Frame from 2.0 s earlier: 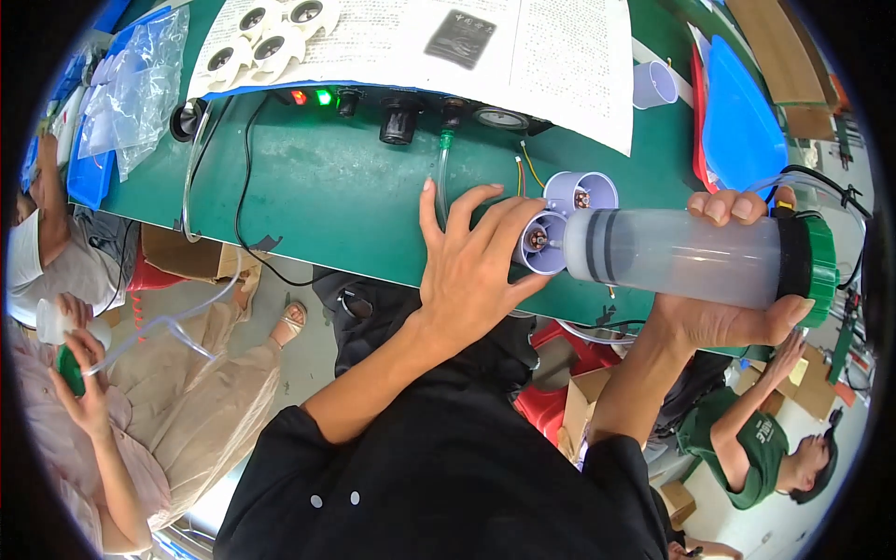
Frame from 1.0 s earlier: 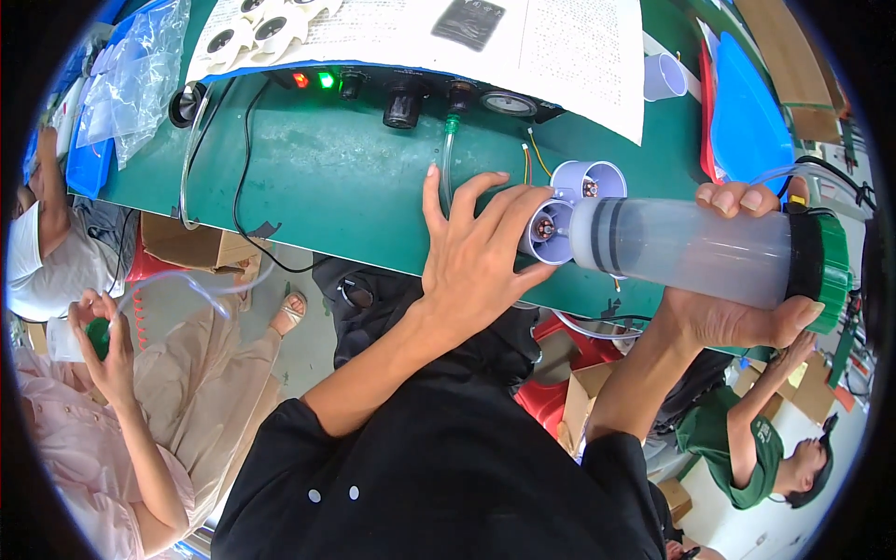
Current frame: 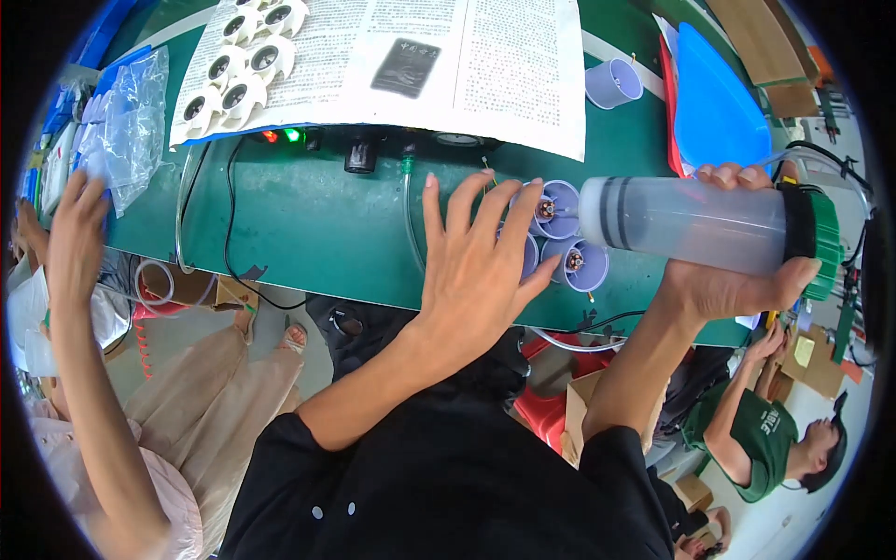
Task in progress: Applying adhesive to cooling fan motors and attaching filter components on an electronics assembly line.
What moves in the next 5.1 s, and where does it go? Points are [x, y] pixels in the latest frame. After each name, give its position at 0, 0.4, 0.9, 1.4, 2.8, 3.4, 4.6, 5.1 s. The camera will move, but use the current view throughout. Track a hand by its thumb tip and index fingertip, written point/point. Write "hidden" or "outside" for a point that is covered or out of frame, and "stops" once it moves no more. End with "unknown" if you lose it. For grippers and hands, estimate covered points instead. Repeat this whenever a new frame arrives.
glue syringe with green cap: [707, 227] [698, 219] [700, 220] [715, 234] [712, 287] [740, 314] [693, 341] [681, 280]
left hand: [546, 262]/[536, 188] [554, 250]/[541, 180] [559, 244]/[538, 186] [555, 248]/[540, 182] [564, 290]/[571, 247] [559, 292]/[572, 247] [659, 300]/[649, 266] [581, 338]/[602, 319]
right hand: [808, 292]/[785, 165] [805, 281]/[774, 146] [804, 274]/[774, 151] [814, 304]/[783, 177] [797, 367]/[787, 229] [808, 403]/[820, 279] [649, 348]/[679, 301] [640, 256]/[686, 243]

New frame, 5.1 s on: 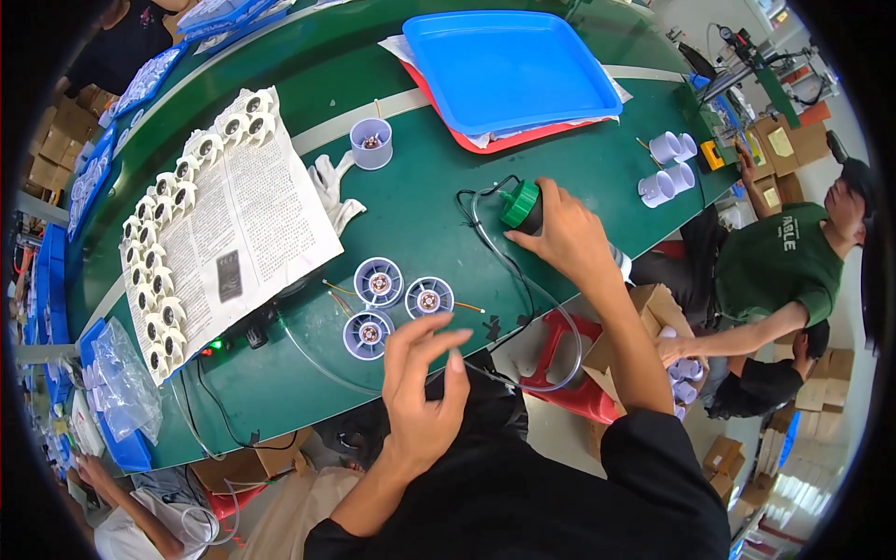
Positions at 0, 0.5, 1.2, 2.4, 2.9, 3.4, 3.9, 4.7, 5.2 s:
glue syringe with green cap: [553, 228] [560, 250] [572, 275] [541, 255] [551, 220] stops
lavender fan motor housing: [368, 335] [368, 335] [368, 335] [368, 335] [368, 335] [368, 335] [357, 349] stops
white fan blade: [259, 127] [259, 127] [259, 127] [259, 127] [259, 127] [259, 127] [254, 129] [330, 328] [346, 351]
left hand: [459, 357]/[460, 334] [523, 310]/[483, 240] [576, 273]/[549, 239] [529, 226]/[515, 218] [344, 388]/[350, 372] [408, 368]/[341, 334] [392, 352]/[345, 327] [390, 350]/[338, 322] [388, 358]/[336, 327]
right hand: [516, 236]/[545, 190] [542, 269]/[557, 207] [550, 308]/[556, 236] [518, 284]/[545, 216] [532, 254]/[546, 190] [546, 221]/[563, 165] [279, 141]/[273, 138] [373, 305]/[371, 301] [368, 321]/[359, 298]

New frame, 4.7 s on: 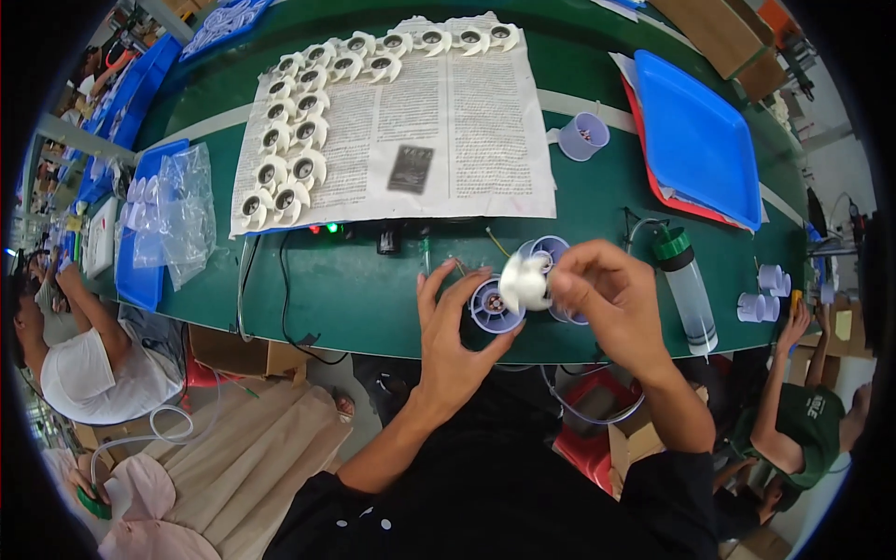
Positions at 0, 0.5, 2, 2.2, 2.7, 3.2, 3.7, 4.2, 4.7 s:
lavender fan motor housing: [496, 305] [497, 311] [351, 299] stops
lavender fan motor housing: [547, 253] [547, 253] [516, 281] [519, 294] [527, 315] [530, 301] [504, 261] [529, 259] [539, 268]
white fan blade: [525, 281] [495, 308] [347, 300] stops
white fan blade: [470, 39] [470, 39] [516, 205] [527, 296] [523, 314] hidden hidden hidden hidden
left hand: [512, 326]/[486, 276] [509, 332]/[485, 279] [531, 303]/[505, 254] [532, 318]/[511, 264] [530, 342]/[520, 286] [539, 335]/[507, 288] [536, 302]/[485, 267] [548, 301]/[507, 262] [547, 311]/[515, 259]
right hand: [557, 280]/[552, 275] [534, 292]/[538, 267] [549, 229]/[553, 214] [549, 285]/[546, 279] [546, 315]/[564, 326] [614, 172]/[631, 225] [491, 177]/[548, 202] [629, 199]/[638, 234] [648, 218]/[650, 244]

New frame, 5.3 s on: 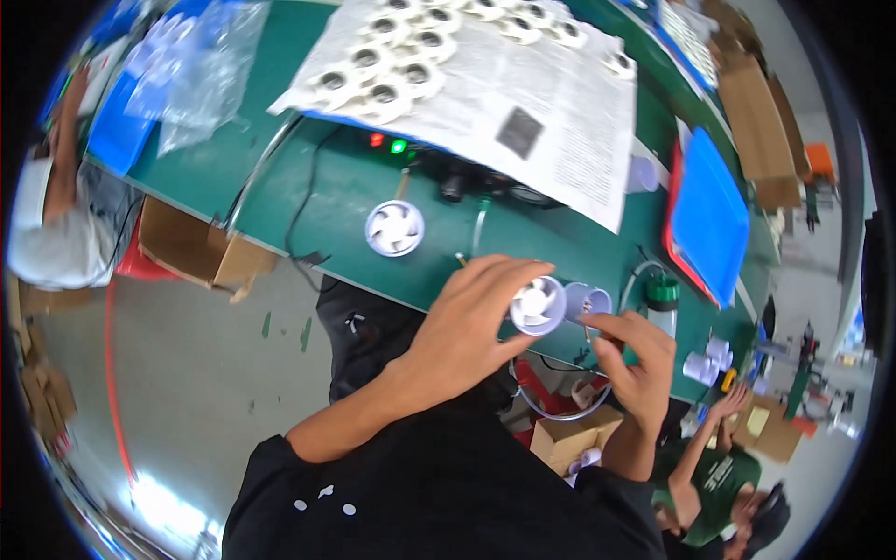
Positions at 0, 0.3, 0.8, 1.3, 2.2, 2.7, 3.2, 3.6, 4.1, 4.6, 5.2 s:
lavender fan motor housing: [395, 228] [395, 228] [395, 228] [395, 228] [395, 228] [395, 228] [395, 228] [395, 228] [395, 228] [395, 228] [413, 219]
lavender fan motor housing: [536, 304] [539, 315] [334, 237] [340, 202] [340, 202] [340, 202] [340, 202] [340, 202] [340, 202] [340, 202] [353, 186]
lavender fan motor housing: [588, 304] [588, 304] [588, 304] [588, 304] [570, 298] [566, 309] [569, 313] [567, 312] [569, 312] [357, 283] [375, 259]
white fan blade: [395, 228] [395, 228] [395, 228] [395, 228] [395, 228] [395, 228] [395, 228] [395, 228] [395, 228] [395, 228] [410, 219]
white fan blade: [532, 301] [537, 312] [331, 236] [339, 199] [339, 199] [339, 199] [339, 199] [339, 199] [339, 199] [339, 199] [350, 185]
white fan blade: [519, 27] [519, 27] [519, 27] [524, 28] [637, 284] [570, 309] [574, 313] [571, 313] [570, 309] [356, 282] [349, 275]
left hand: [529, 332]/[546, 269] [523, 344]/[550, 284] [369, 264]/[327, 196] [380, 269]/[374, 233] [560, 320]/[569, 274] [549, 329]/[570, 287] [549, 333]/[576, 288] [547, 332]/[574, 291] [548, 328]/[574, 287] [366, 313]/[355, 253] [363, 237]/[389, 221]
right hand: [590, 343]/[587, 320] [570, 332]/[596, 354] [623, 221]/[624, 241] [529, 53]/[519, 38] [627, 306]/[633, 302] [598, 313]/[606, 300] [612, 315]/[615, 326] [607, 317]/[602, 338] [614, 317]/[609, 340] [568, 295]/[555, 317] [573, 291]/[560, 311]

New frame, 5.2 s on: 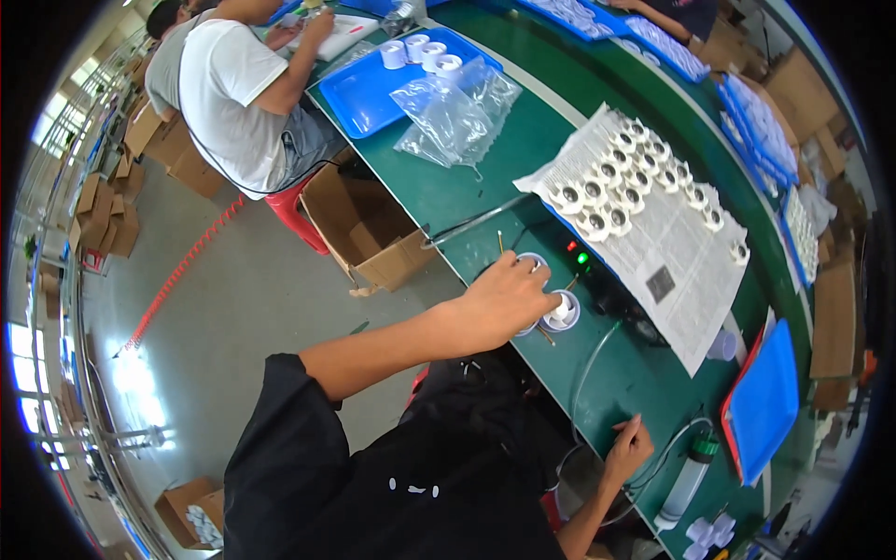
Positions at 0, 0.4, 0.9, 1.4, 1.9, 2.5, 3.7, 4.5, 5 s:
lavender fan motor housing: [561, 309] [568, 291] [357, 69] hidden hidden hidden hidden hidden hidden
lavender fan motor housing: [532, 266] [419, 167] [333, 102] hidden hidden hidden hidden hidden hidden
lavender fan motor housing: [525, 323] [519, 323] [355, 94] hidden hidden hidden hidden hidden hidden
white fan blade: [560, 308] [567, 285] [353, 63] hidden hidden hidden hidden hidden hidden
white fan blade: [515, 322] [525, 313] [351, 87] hidden hidden hidden hidden hidden hidden
bunch of lavender fan housings: [708, 535] [708, 535] [708, 535] [708, 535] [708, 535] [708, 535] [711, 524] [706, 519] [670, 426]
left hand: [521, 305]/[544, 303] [523, 295]/[539, 285] [342, 86]/[342, 74] [362, 68]/[367, 61] [395, 118]/[401, 118] [547, 350]/[527, 363] [555, 354]/[539, 362] [551, 362]/[538, 372] [585, 444]/[627, 369]
right hand: [638, 415]/[620, 430] [643, 410]/[624, 427] [641, 416]/[622, 435] [641, 416]/[624, 437] [614, 411]/[608, 426] [689, 552]/[706, 549] [693, 527]/[723, 518] [694, 527]/[706, 518] [644, 455]/[653, 435]

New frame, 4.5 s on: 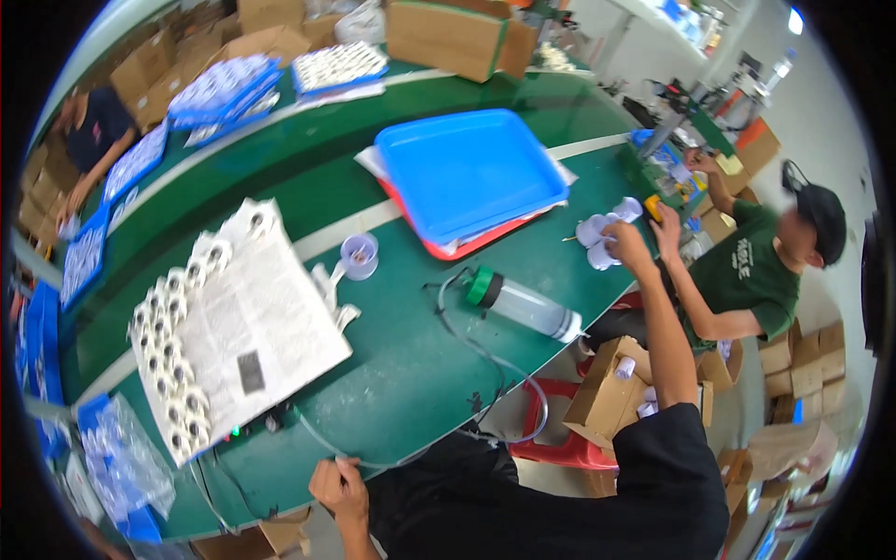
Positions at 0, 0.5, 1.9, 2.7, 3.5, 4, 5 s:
glue syringe with green cap: [525, 304] [525, 304] [428, 385] [420, 393] [432, 341] [393, 343] [393, 346]
bunch of lavender fan housings: [601, 239] [403, 388] [360, 414] hidden [363, 417] stops
left hand: [340, 458]/[351, 467] [421, 454]/[339, 412] [420, 436]/[378, 414] unknown
right hand: [609, 247]/[602, 233] [451, 396]/[429, 382] [505, 409]/[413, 275] [501, 413]/[395, 297] [545, 337]/[423, 252] [472, 307]/[379, 259] [472, 306]/[373, 260]

